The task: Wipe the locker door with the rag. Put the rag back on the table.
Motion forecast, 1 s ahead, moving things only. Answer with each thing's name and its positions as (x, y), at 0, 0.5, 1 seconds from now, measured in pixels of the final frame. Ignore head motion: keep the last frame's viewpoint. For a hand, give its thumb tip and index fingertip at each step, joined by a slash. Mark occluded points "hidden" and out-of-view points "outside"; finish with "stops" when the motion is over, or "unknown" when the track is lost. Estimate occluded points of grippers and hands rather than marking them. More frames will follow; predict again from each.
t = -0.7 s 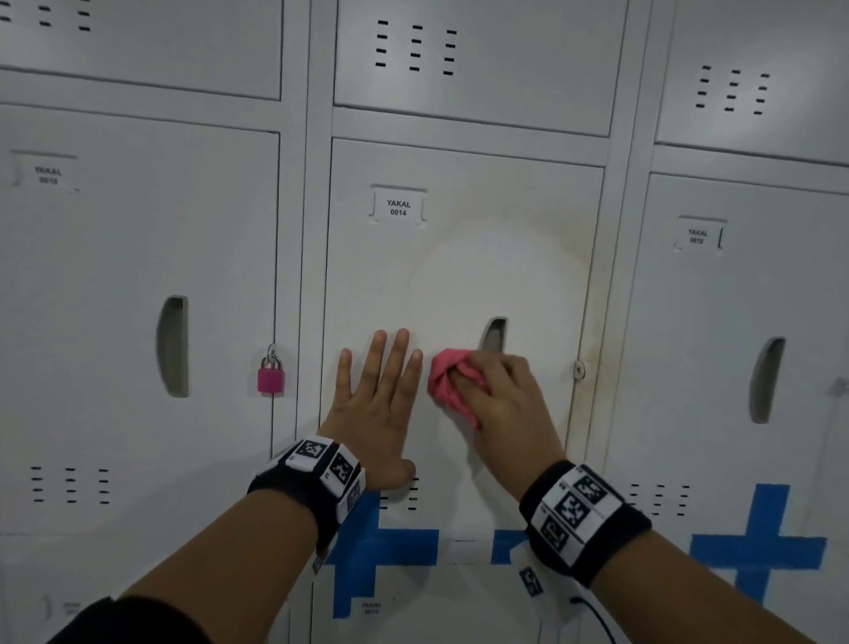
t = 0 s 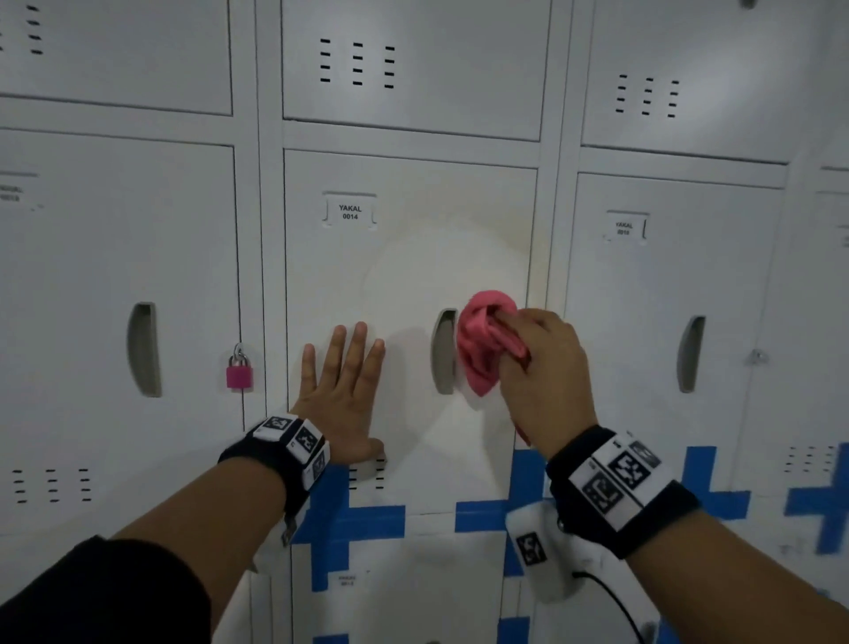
pink rag: (486, 339) (363, 430) outside
left hand: (384, 447)/(375, 338) (281, 500)/(271, 427) outside
right hand: (513, 349)/(494, 317) (398, 425)/(387, 427) outside

